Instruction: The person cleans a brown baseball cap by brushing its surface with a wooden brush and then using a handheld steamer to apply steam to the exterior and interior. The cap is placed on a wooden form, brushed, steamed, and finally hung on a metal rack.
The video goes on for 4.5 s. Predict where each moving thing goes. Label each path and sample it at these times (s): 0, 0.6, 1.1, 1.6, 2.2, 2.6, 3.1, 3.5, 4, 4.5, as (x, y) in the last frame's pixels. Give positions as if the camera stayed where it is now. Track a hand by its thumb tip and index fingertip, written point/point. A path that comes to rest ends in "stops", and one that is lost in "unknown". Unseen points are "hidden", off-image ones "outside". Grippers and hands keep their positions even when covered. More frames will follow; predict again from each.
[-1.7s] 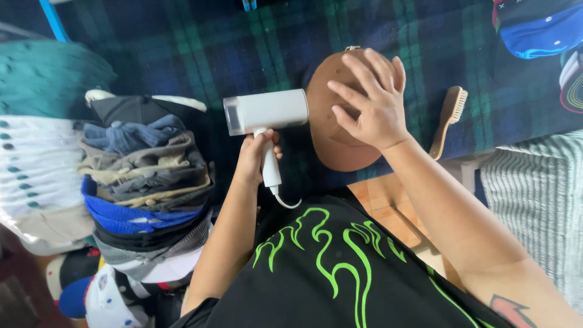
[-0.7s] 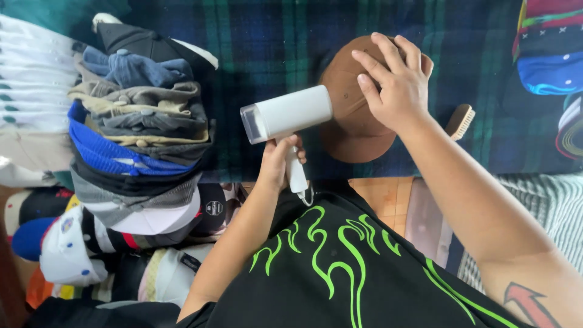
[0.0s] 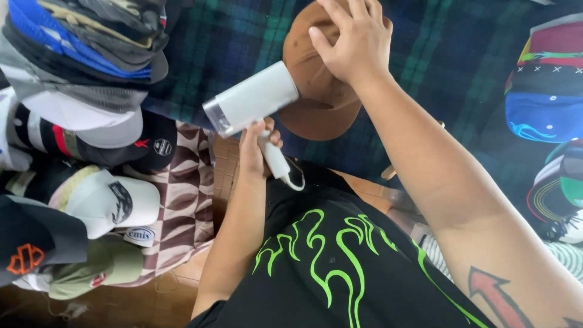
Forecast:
brown baseball cap: (322, 73) (322, 79) (326, 77) (324, 76) (321, 62) (318, 61) (323, 72) stops
white handheld steamer: (253, 103) (264, 119) (301, 141) (322, 148) (316, 136) (341, 132) (354, 146) (386, 133) (365, 148) (390, 126)
left hand: (264, 124)/(259, 115) (286, 134)/(282, 133) (289, 162)/(276, 137) (314, 160)/(296, 140) (324, 159)/(290, 126) (337, 157)/(315, 122) (344, 154)/(336, 131) (367, 142)/(374, 116) (356, 168)/(343, 130) (384, 147)/(369, 107)
right hand: (316, 29)/outside (316, 28)/(328, 22) (310, 50)/(325, 27) (310, 52)/(323, 26) (324, 45)/(326, 11) (326, 46)/outside (322, 48)/(325, 11) (323, 56)/(328, 5) (321, 59)/(325, 11) (320, 57)/(329, 24)

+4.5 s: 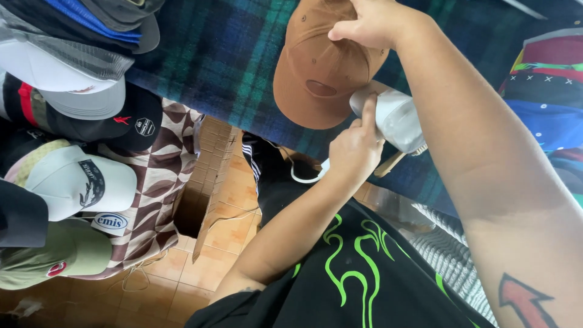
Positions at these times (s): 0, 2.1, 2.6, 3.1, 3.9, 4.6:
brown baseball cap: (326, 62) (323, 66) (321, 64) (328, 62) (335, 54) (335, 54)
white handheld steamer: (392, 118) (248, 59) (315, 134) (389, 124) (410, 103) (420, 83)
left hand: (383, 141)/(372, 97) (269, 81)/(254, 80) (317, 156)/(288, 125) (374, 149)/(366, 111) (395, 134)/(390, 110) (266, 94)/(263, 79)
right hand: (328, 36)/(339, 3) (323, 12)/outside (322, 13)/outside (331, 7)/(342, 25) (369, 146)/(386, 130) (370, 122)/(401, 106)

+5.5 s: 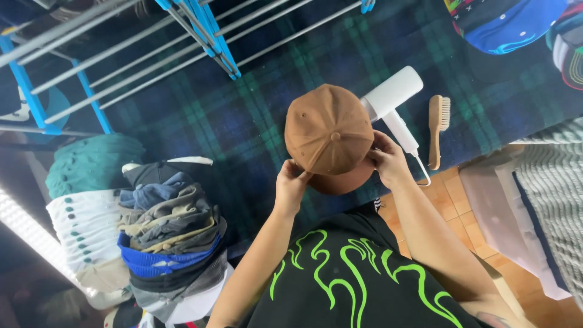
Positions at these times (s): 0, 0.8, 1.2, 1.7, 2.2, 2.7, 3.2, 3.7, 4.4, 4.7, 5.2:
brown baseball cap: (331, 137) (303, 95) (311, 76) (431, 2) (432, 31) (420, 52) (390, 68) (297, 106) (275, 96) (288, 88) (302, 75)
white handheld steamer: (391, 97) (391, 97) (391, 97) (391, 97) (391, 97) (391, 97) (391, 97) (389, 97) (388, 137) (392, 117) (410, 102)
left hand: (312, 168)/(305, 165) (262, 130)/(266, 121) (274, 112)/(303, 83) (379, 138)/(374, 124) (426, 98)/(426, 121) (417, 105)/(396, 101) (397, 130)/(378, 122) (307, 154)/(297, 144) (285, 147)/(278, 132) (294, 144)/(290, 131) (308, 136)/(306, 127)
right hand: (364, 150)/(365, 129) (387, 114)/(372, 95) (382, 106)/(378, 96) (466, 67)/(472, 61) (480, 72)/(489, 63) (468, 77)/(469, 67) (432, 92)/(428, 82) (389, 134)/(397, 108) (377, 173)/(377, 175) (384, 154)/(385, 160) (404, 143)/(411, 157)

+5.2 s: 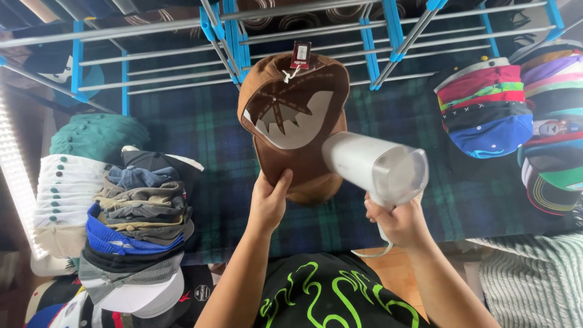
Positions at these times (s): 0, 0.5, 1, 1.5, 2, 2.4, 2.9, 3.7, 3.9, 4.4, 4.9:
brown baseball cap: (294, 118) (310, 125) (317, 129) (321, 119) (338, 121) (334, 121) (320, 117) (262, 111) (248, 109) (270, 125) (290, 135)
white handheld steamer: (375, 167) (410, 139) (398, 164) (388, 181) (377, 190) (370, 189) (347, 157) (314, 173) (331, 173) (403, 155) (380, 165)
left hand: (286, 168)/(286, 160) (298, 177)/(298, 168) (307, 178)/(305, 172) (308, 174)/(303, 153) (307, 175)/(309, 152) (320, 191)/(306, 152) (306, 199)/(292, 158) (245, 172)/(241, 147) (240, 171)/(231, 145) (257, 182)/(249, 166) (288, 193)/(279, 184)
right hand: (364, 200)/(367, 213) (397, 173)/(399, 193) (393, 198)/(400, 213) (394, 218)/(399, 223) (391, 218)/(399, 220) (382, 221)/(387, 199) (357, 200)/(353, 206) (304, 209)/(313, 219) (321, 205)/(323, 220) (389, 179)/(386, 171) (375, 182)/(367, 182)

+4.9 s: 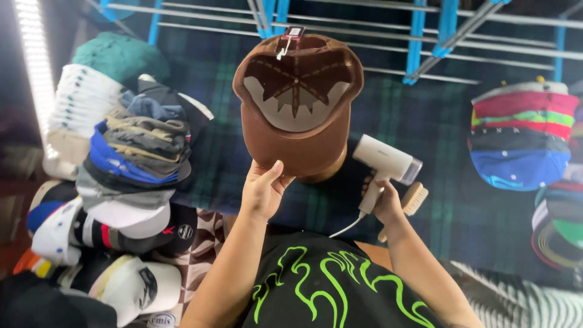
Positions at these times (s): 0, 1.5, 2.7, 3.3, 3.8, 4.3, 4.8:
brown baseball cap: (297, 105) (270, 108) (341, 93) (383, 43) (388, 2) outside outside
left hand: (279, 162)/(272, 151) (215, 142)/(213, 104) (269, 123)/(283, 101) (299, 82)/(312, 69) (303, 52)/(318, 34) (317, 51)/(330, 49) outside
right hand: (376, 179)/(369, 177) (334, 152)/(320, 139) (403, 140)/(384, 134) (454, 93)/(424, 85) (447, 57)/(425, 65) (496, 44)/(457, 51) outside

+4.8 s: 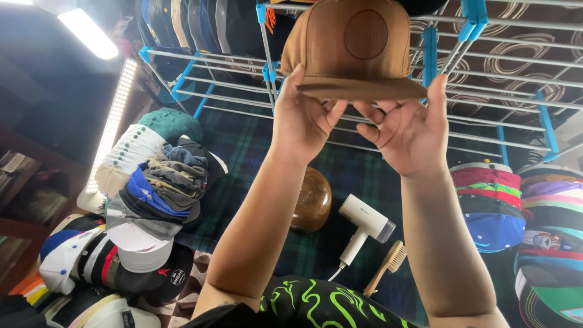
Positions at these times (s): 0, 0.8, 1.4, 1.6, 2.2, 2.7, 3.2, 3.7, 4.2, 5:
brown baseball cap: (353, 50) (335, 72) (297, 87) (313, 108) (344, 144) (316, 145) (279, 122) (412, 2) outside outside
left hand: (297, 64)/(323, 72) (225, 72)/(244, 52) (223, 57)/(243, 62) (248, 96)/(261, 92) (306, 130)/(321, 119) (267, 104)/(279, 106) (226, 124)/(237, 121) (354, 15)/outside outside outside
right hand: (442, 85)/(377, 79) (405, 105)/(409, 79) (355, 115)/(363, 85) (371, 148)/(380, 112) (372, 186)/(364, 135) (349, 203)/(352, 168) (319, 144)/(322, 135) (480, 18)/(492, 12) outside outside

